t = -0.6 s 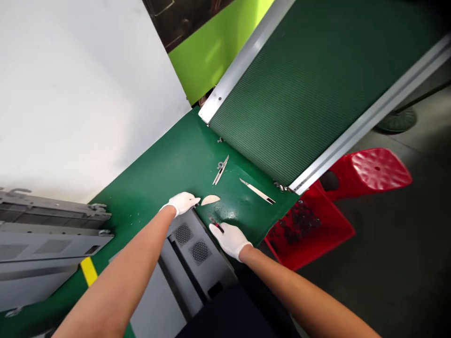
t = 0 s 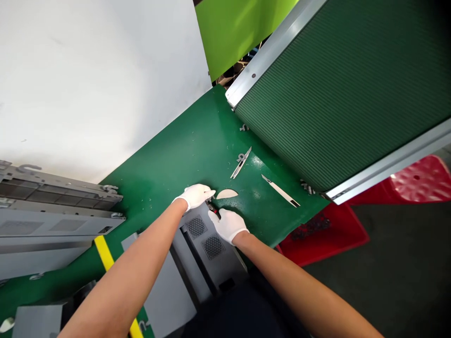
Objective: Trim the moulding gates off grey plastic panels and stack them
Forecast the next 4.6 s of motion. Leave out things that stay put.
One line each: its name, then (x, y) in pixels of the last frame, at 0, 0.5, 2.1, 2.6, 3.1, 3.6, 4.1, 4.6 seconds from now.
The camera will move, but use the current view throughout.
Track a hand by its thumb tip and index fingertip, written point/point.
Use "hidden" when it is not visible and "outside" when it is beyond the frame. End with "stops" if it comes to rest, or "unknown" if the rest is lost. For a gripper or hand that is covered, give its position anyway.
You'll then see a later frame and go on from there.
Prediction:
grey plastic panel: (183, 268) (183, 266) hidden hidden (202, 221) (204, 249) (202, 254) (202, 255)
red-handled cutters: (213, 208) (212, 205) hidden hidden hidden (266, 242) (261, 235) (261, 236)
right hand: (211, 212)/(219, 219) (211, 211)/(221, 219) (303, 260)/(294, 278) (317, 212)/(312, 211) (273, 252)/(274, 264) (271, 250)/(274, 257) (265, 241)/(270, 245) (264, 241)/(271, 244)

